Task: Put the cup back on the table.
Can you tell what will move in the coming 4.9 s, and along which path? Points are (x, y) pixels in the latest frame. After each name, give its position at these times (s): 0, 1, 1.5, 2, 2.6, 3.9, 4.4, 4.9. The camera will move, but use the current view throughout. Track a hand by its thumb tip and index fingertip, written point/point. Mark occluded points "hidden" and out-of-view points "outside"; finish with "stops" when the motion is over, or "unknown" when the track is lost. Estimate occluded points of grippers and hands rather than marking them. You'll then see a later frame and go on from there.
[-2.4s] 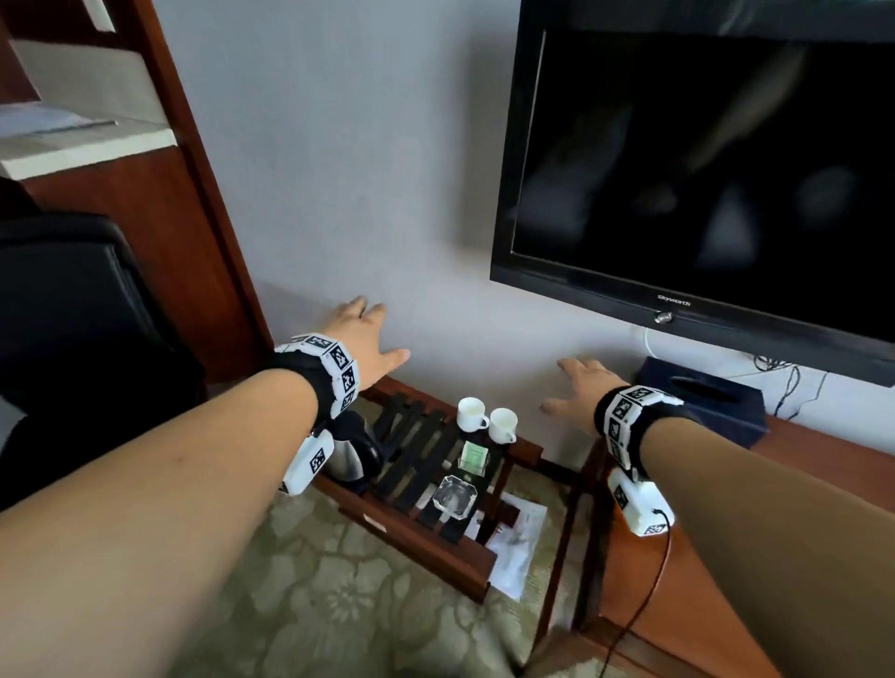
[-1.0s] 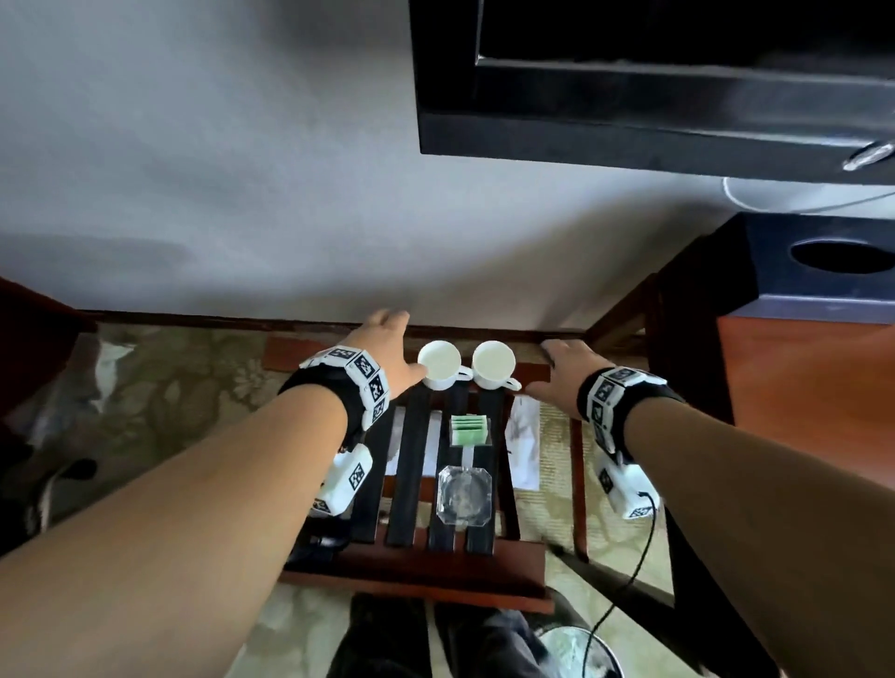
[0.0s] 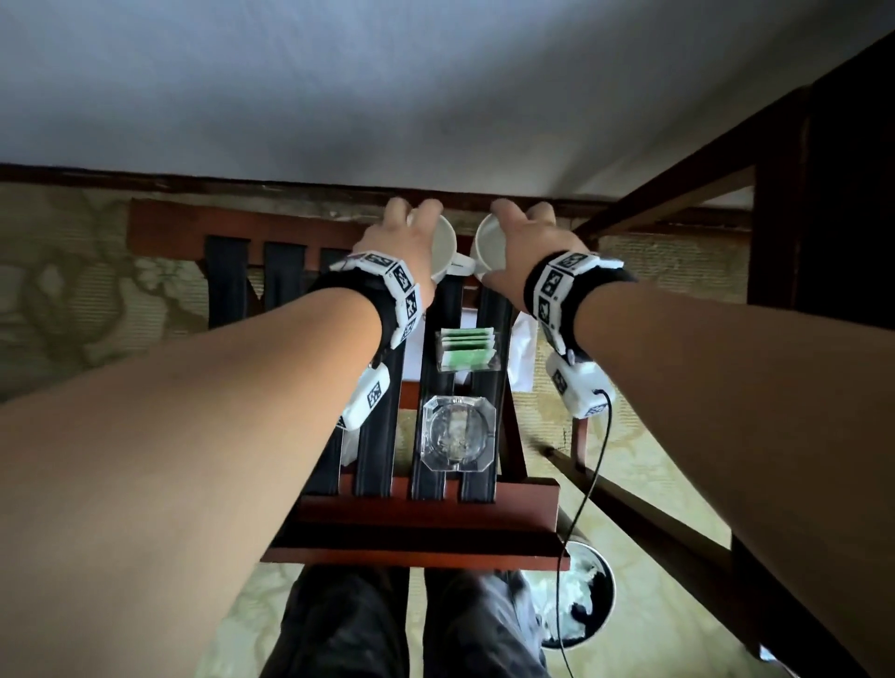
white ceramic cup: (438, 247) (835, 85) hidden hidden hidden hidden hidden outside
white ceramic cup: (491, 246) outside hidden hidden hidden outside outside outside
left hand: (424, 287)/(430, 223) (844, 210)/outside unknown
right hand: (493, 276)/(501, 215) outside unknown

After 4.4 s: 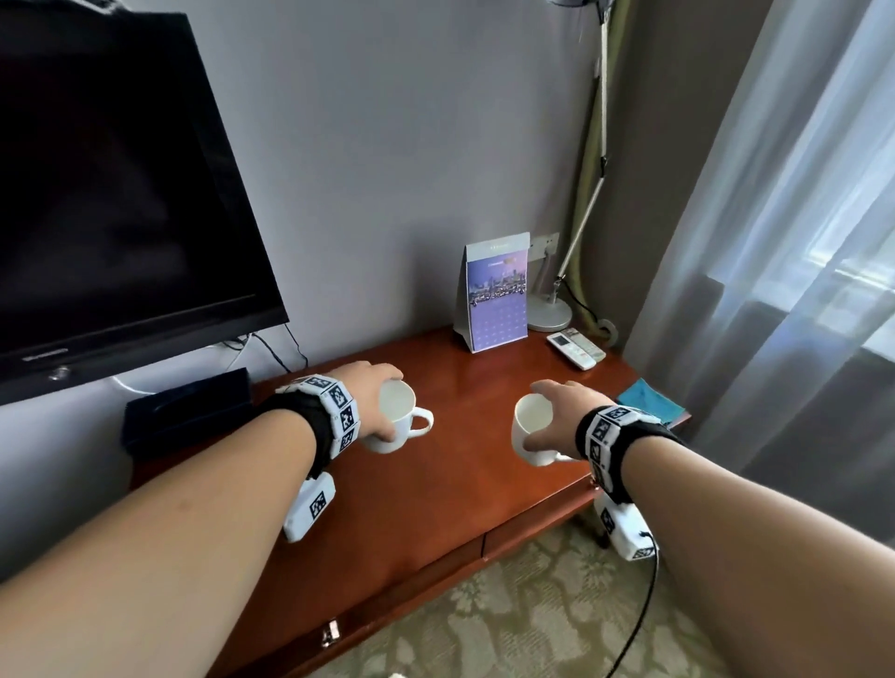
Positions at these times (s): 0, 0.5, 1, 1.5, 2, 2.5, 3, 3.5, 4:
white ceramic cup: (393, 414) (402, 349) (393, 368) (406, 382) (423, 376) (438, 365) (442, 355) (449, 353) (453, 351)
white ceramic cup: (534, 428) (486, 347) (450, 351) (437, 335) (432, 326) (440, 319) stops
left hand: (396, 441)/(402, 378) (400, 358)/(403, 317) (396, 368)/(392, 348) (416, 378)/(403, 361) (427, 376)/(419, 354) (444, 369)/(417, 342) (453, 361)/(423, 320) (457, 359)/(429, 322) (461, 356)/(436, 323)
right hand: (523, 445)/(533, 385) (477, 356)/(488, 329) (446, 355)/(448, 336) (436, 339)/(437, 319) (435, 329)/(434, 308) (478, 360)/(472, 359) (465, 365)/(460, 358) (467, 356)/(463, 354) (467, 349)/(466, 349)

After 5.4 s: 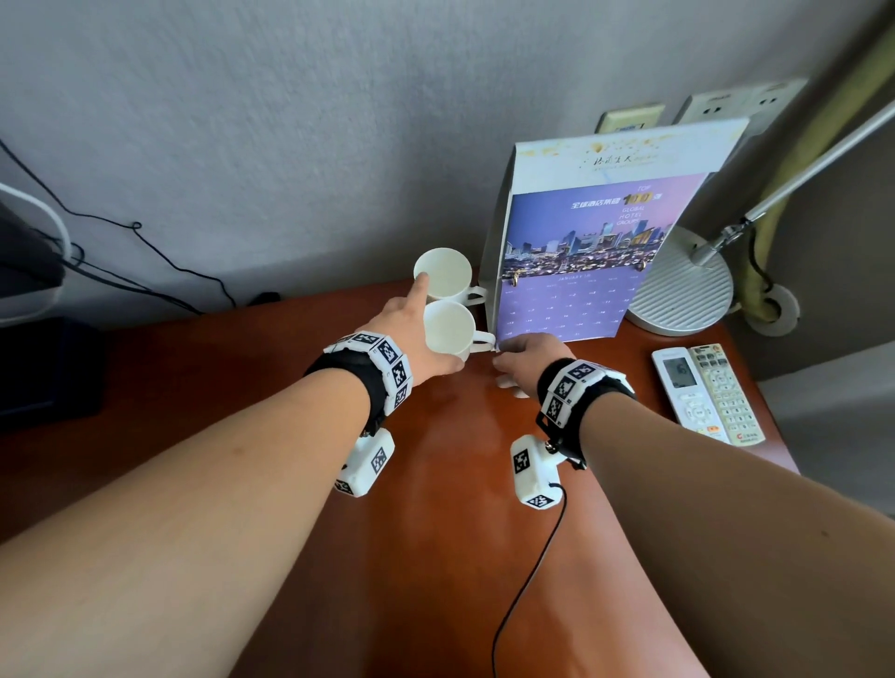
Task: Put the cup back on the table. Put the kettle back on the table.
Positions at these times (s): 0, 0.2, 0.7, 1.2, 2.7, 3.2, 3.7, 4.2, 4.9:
left hand: (463, 363)/(422, 273) (437, 351)/(398, 260) (356, 364)/(315, 229) outside unknown
right hand: (496, 363)/(493, 353) (508, 348)/(520, 327) (442, 376)/(524, 311) (220, 625)/(364, 483) unknown

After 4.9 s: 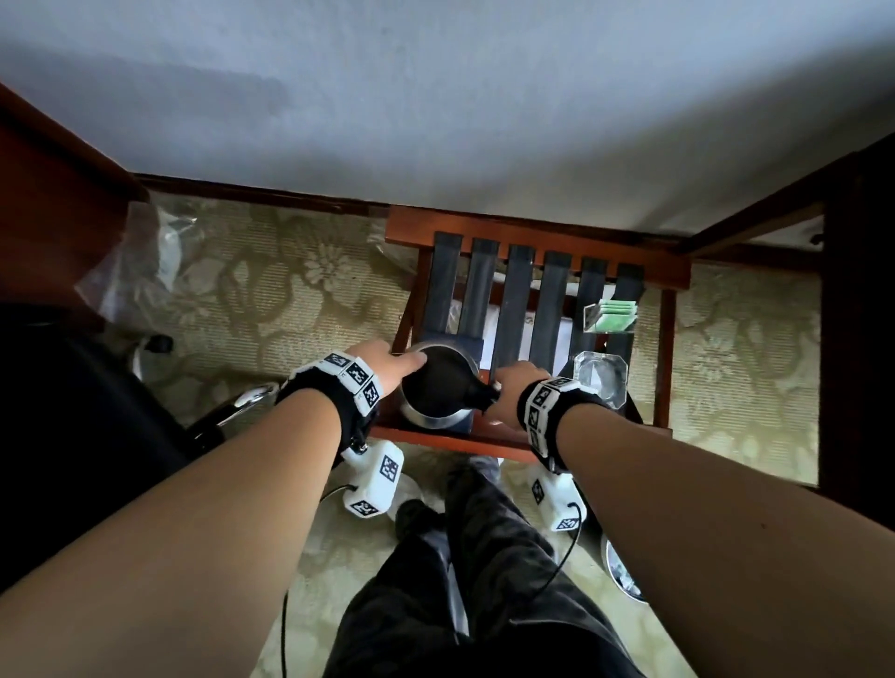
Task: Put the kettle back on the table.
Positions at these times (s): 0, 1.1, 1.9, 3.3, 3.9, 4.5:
steel kettle with black lid: (441, 384) (547, 261) outside outside outside outside
left hand: (430, 351)/(383, 361) (571, 235)/(500, 231) unknown
right hand: (491, 408)/(493, 400) (615, 294)/(635, 289) unknown

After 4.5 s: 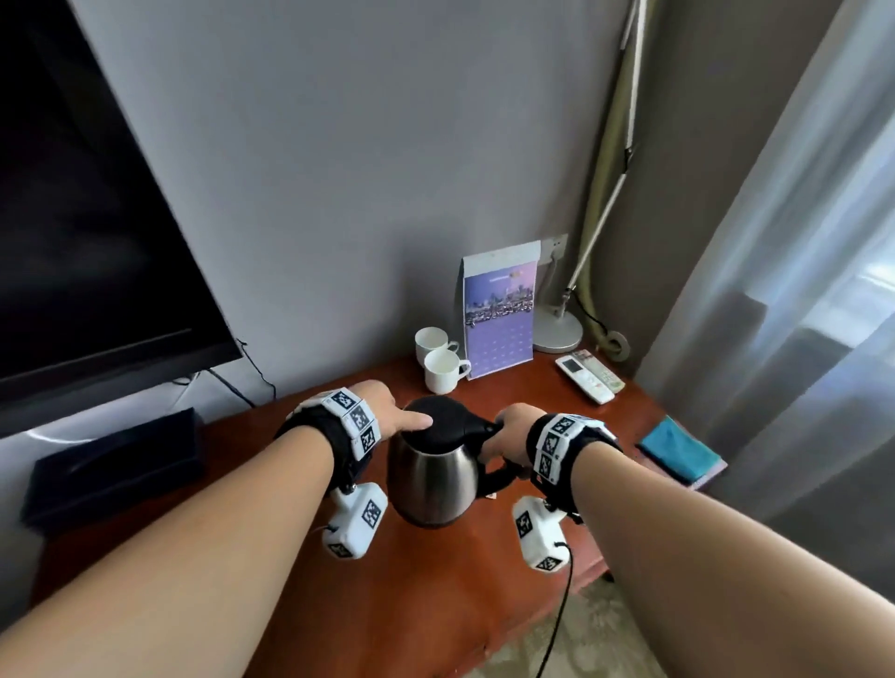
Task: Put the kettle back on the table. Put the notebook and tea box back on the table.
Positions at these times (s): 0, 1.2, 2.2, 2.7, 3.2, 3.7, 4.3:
steel kettle with black lid: (436, 463) (372, 351) (374, 350) (370, 362) stops
left hand: (431, 420)/(389, 421) (371, 331)/(351, 354) (358, 329)/(331, 342) (385, 285)/(354, 278) (467, 351)/(423, 326) (151, 591)/(103, 511) unknown
right hand: (478, 462)/(491, 451) (388, 340)/(405, 355) (400, 335)/(415, 350) (431, 292)/(457, 286) (533, 351)/(564, 313) (319, 568)/(389, 480) unknown

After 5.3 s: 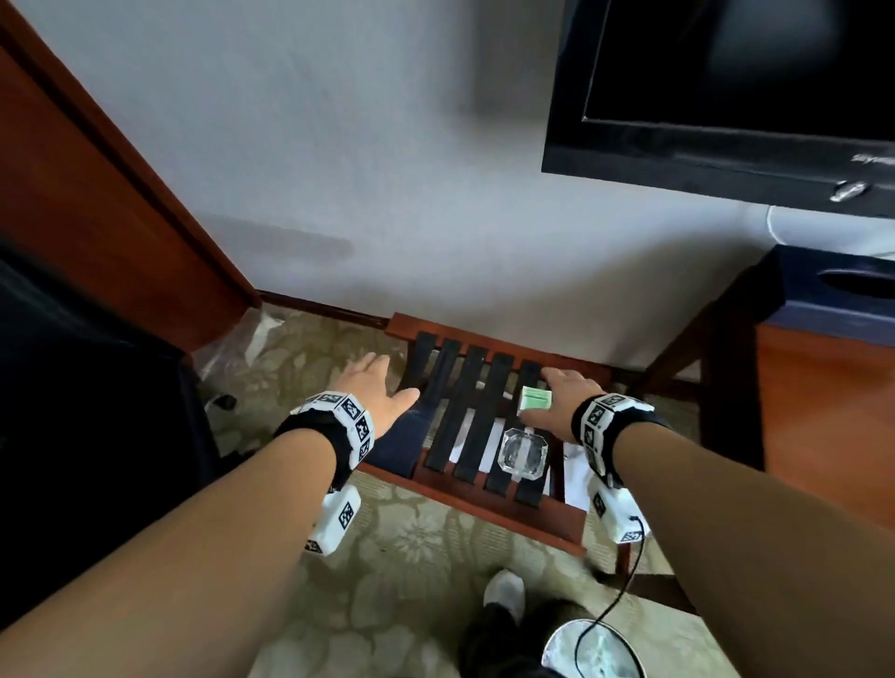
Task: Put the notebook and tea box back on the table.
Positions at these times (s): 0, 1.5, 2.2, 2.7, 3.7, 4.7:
dark blue notebook: (399, 440) (402, 437) (403, 437) (407, 436) (431, 370) outside
clear box of green tea bags: (534, 401) (534, 401) (534, 401) (537, 399) (564, 358) hidden
left hand: (412, 387)/(380, 353) (409, 440)/(375, 420) (409, 439)/(375, 419) (417, 437)/(380, 422) (435, 363)/(425, 363) outside
right hand: (516, 414)/(546, 372) (501, 444)/(554, 428) (508, 430)/(563, 422) (514, 410)/(565, 412) (542, 369)/(584, 368) unknown

